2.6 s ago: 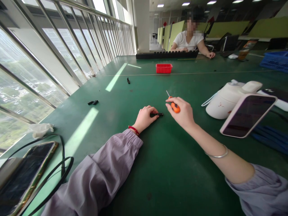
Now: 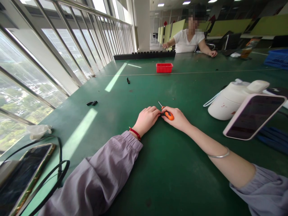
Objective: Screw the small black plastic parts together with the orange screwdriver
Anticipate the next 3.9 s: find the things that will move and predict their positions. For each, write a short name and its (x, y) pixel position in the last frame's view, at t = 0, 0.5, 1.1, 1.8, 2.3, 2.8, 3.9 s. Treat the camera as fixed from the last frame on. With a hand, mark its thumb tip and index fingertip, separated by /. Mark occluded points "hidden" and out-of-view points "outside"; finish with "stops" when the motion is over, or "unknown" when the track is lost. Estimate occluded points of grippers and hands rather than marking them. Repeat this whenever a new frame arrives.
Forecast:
orange and black screwdriver: (167, 113) (167, 114) (167, 114) (168, 113) (168, 112) (169, 111) (148, 137)
right hand: (163, 117)/(162, 115) (162, 117)/(162, 116) (162, 117)/(162, 115) (162, 115)/(162, 115) (163, 114)/(163, 115) (164, 114)/(163, 114) (138, 132)/(142, 133)

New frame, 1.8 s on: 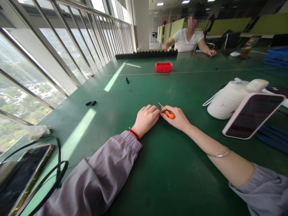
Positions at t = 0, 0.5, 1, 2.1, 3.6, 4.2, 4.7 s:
orange and black screwdriver: (167, 112) (168, 112) (168, 111) (147, 137) (169, 118) (172, 116) (171, 116)
right hand: (161, 115)/(162, 115) (162, 114)/(162, 115) (163, 114)/(163, 114) (137, 132)/(141, 133) (166, 120)/(164, 117) (164, 118)/(163, 116) (164, 117)/(164, 115)

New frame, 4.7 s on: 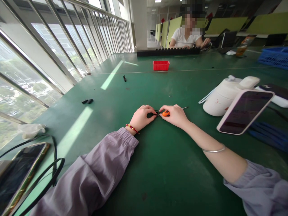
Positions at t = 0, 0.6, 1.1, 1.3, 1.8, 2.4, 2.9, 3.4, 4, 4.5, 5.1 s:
small black plastic part: (154, 114) (94, 105) (93, 105) (93, 105) (93, 105) (93, 105) (93, 105) (126, 106) (160, 118) stops
left hand: (155, 116)/(156, 116) (100, 104)/(99, 102) (91, 105)/(89, 103) (94, 105)/(92, 104) (94, 106)/(92, 104) (94, 106)/(93, 104) (93, 106)/(93, 105) (127, 107)/(127, 107) (159, 121)/(157, 122) (158, 119)/(157, 121) (158, 119)/(156, 121)

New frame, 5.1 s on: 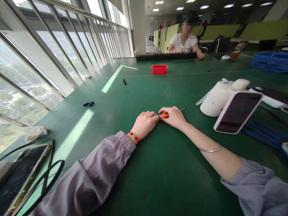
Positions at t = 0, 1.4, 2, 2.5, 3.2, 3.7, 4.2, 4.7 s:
orange and black screwdriver: (167, 115) (170, 101) (172, 99) (172, 100) (181, 135) (183, 132) stops
right hand: (161, 116)/(160, 115) (162, 84)/(170, 98) (165, 82)/(173, 97) (165, 83)/(173, 97) (181, 134)/(179, 134) (180, 133)/(181, 131) stops

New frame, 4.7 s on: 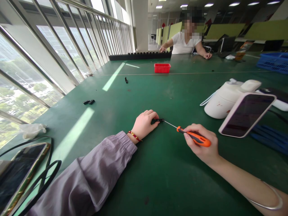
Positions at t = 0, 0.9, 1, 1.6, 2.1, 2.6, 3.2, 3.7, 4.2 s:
right hand: (185, 134)/(185, 134) (186, 133)/(187, 132) (186, 133)/(188, 130) (186, 132)/(190, 127) (185, 132)/(188, 129) (184, 134)/(187, 126) (184, 133)/(187, 126) (184, 134)/(187, 126) (184, 132)/(186, 130)

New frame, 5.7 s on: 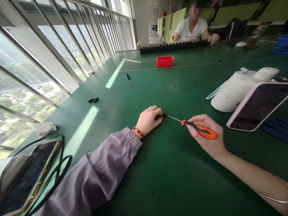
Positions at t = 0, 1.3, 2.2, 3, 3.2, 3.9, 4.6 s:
right hand: (187, 127)/(190, 124) (188, 127)/(191, 123) (185, 127)/(189, 124) (185, 127)/(188, 119) (187, 127)/(191, 117) (185, 128)/(189, 122) (186, 129)/(190, 118)

